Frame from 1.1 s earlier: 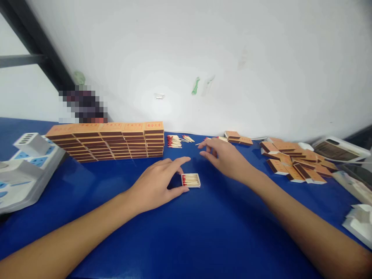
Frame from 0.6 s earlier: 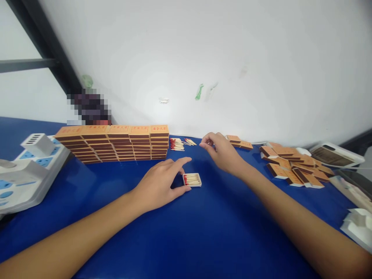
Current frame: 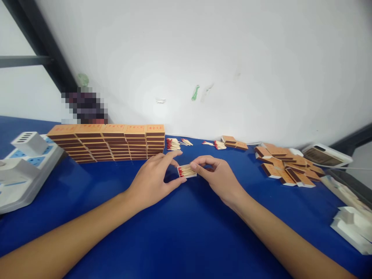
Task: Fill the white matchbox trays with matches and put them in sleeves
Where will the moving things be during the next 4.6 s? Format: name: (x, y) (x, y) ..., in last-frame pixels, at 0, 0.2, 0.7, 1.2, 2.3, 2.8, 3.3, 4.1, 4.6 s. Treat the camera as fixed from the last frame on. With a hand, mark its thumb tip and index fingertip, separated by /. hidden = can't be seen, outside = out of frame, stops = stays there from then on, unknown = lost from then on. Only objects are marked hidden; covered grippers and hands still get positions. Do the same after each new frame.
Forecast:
white matchbox tray with matches: (187, 171) (188, 172) (189, 179) stops
small bunch of matches: (187, 142) (187, 142) (185, 142) (196, 158) (196, 164) (196, 164) (196, 164) (196, 165) (199, 165)
red-tipped match: hidden hidden hidden hidden (201, 171) (197, 172) (187, 175) hidden hidden
left hand: (183, 177)/(184, 153) (183, 177)/(184, 154) (183, 181)/(184, 158) (185, 187)/(189, 162) stops
right hand: (189, 163)/(190, 165) (189, 166)/(189, 167) (182, 142)/(188, 145) (194, 158)/(199, 162) (206, 170)/(206, 173) (203, 170)/(203, 173) (193, 174)/(192, 179) (202, 165)/(202, 168) (207, 163)/(207, 167)

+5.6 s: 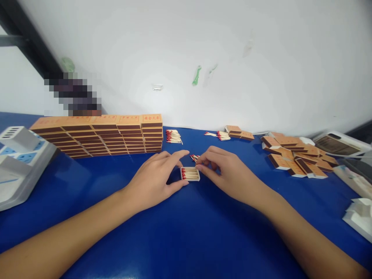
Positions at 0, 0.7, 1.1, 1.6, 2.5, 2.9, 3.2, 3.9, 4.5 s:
right hand: (200, 164)/(198, 168) (205, 160)/(208, 165) (199, 160)/(199, 164) (199, 164)/(200, 168) (201, 163)/(203, 167) (198, 167)/(198, 170) (199, 162)/(201, 167) (204, 160)/(208, 165) (199, 171)/(200, 174)

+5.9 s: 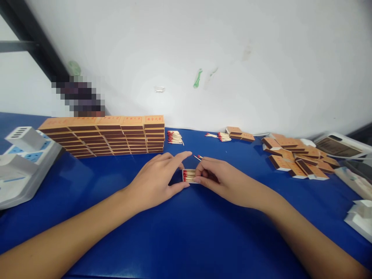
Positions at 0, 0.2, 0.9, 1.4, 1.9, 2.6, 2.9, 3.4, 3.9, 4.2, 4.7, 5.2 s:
left hand: (186, 184)/(193, 155) (186, 184)/(193, 155) (187, 185)/(192, 156) (187, 185)/(194, 155) (186, 185)/(194, 156) (189, 186)/(194, 156) (189, 186)/(193, 157) (189, 187)/(194, 157) (189, 186)/(195, 157) (190, 188)/(196, 158) stops
right hand: (195, 177)/(200, 182) (204, 158)/(206, 163) (194, 177)/(198, 184) (196, 172)/(199, 178) (197, 174)/(201, 179) (196, 181)/(200, 187) (195, 182)/(199, 188) (194, 181)/(199, 186) (192, 183)/(198, 189) (193, 183)/(198, 189) (194, 187)/(198, 191) (193, 183)/(200, 189)

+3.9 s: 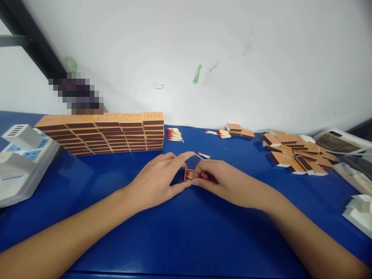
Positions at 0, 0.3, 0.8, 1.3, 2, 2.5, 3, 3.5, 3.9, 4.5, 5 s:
white matchbox tray with matches: (192, 177) (192, 178) (192, 177) (192, 178) (194, 179) (191, 175) (192, 177) (194, 179) (195, 179) (191, 167) (192, 168)
orange matchbox sleeve: (234, 127) (234, 127) (234, 127) (234, 127) (234, 127) (234, 127) (234, 127) (234, 127) (239, 127) (233, 165) (214, 165)
red-tipped match: hidden hidden hidden (191, 181) (204, 164) stops
left hand: (189, 184)/(195, 155) (190, 185)/(196, 155) (190, 188)/(197, 156) (190, 188)/(198, 157) (189, 185)/(196, 155) (185, 181)/(189, 158) (187, 183)/(190, 160) (190, 188)/(192, 169) (189, 186)/(194, 166) (186, 174)/(188, 152) (186, 175)/(190, 151)
right hand: (192, 180)/(198, 186) (193, 181)/(198, 186) (194, 184)/(198, 188) (193, 181)/(200, 186) (214, 157)/(216, 159) (211, 154)/(213, 158) (220, 146)/(223, 152) (239, 127)/(246, 128) (232, 127)/(239, 126) (224, 169)/(231, 167) (212, 175)/(209, 164)

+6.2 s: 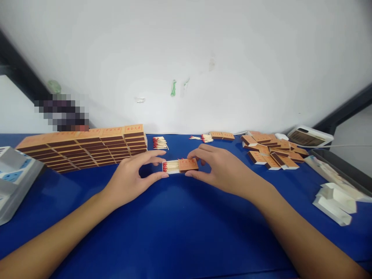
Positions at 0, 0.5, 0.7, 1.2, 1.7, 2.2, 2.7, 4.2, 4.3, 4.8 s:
white matchbox tray with matches: (171, 167) (169, 162) (169, 160) (168, 156) (168, 159) (169, 160) (168, 162) (168, 163) (167, 162) (170, 186)
orange matchbox sleeve: (188, 164) (186, 161) (186, 159) (185, 155) (185, 156) (184, 155) (181, 153) (177, 153) (175, 154) (171, 171)
left hand: (168, 173)/(165, 152) (166, 167)/(162, 151) (165, 167)/(161, 148) (164, 163)/(159, 150) (166, 165)/(163, 150) (168, 169)/(163, 150) (170, 175)/(163, 152) (170, 174)/(168, 153) (170, 174)/(168, 153) (183, 203)/(171, 150)
right hand: (190, 172)/(190, 163) (186, 170)/(186, 162) (185, 169)/(186, 159) (186, 164)/(184, 151) (188, 161)/(184, 147) (186, 162)/(183, 148) (181, 154)/(176, 142) (180, 157)/(177, 139) (179, 159)/(177, 138) (176, 165)/(159, 162)

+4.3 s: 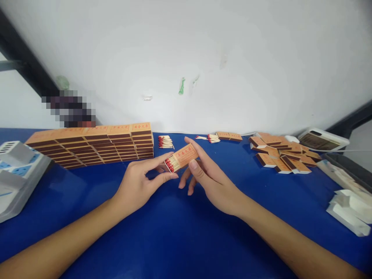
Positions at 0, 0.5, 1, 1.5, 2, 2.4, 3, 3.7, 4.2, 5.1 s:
white matchbox tray with matches: (175, 163) (179, 188) hidden hidden hidden hidden hidden hidden hidden hidden
orange matchbox sleeve: (186, 155) (182, 173) (177, 181) (177, 163) (160, 155) stops
empty white matchbox tray: hidden hidden hidden hidden hidden hidden hidden (341, 214) (319, 187) (186, 185)
left hand: (177, 175)/(176, 154) (190, 206)/(180, 151) (185, 195)/(184, 160) (172, 177)/(181, 160) (182, 206)/(173, 208) (181, 207)/(178, 206) (175, 186)/(171, 187) (179, 190)/(176, 191) (177, 189)/(175, 189) (182, 201)/(178, 175)
right hand: (189, 160)/(185, 139) (185, 166)/(167, 162) (180, 175)/(168, 180) (181, 170)/(176, 158) (164, 160)/(164, 151) (163, 157)/(162, 150) (263, 139)/(263, 141) (334, 179)/(350, 187) (317, 179)/(329, 175) (195, 158)/(194, 162)

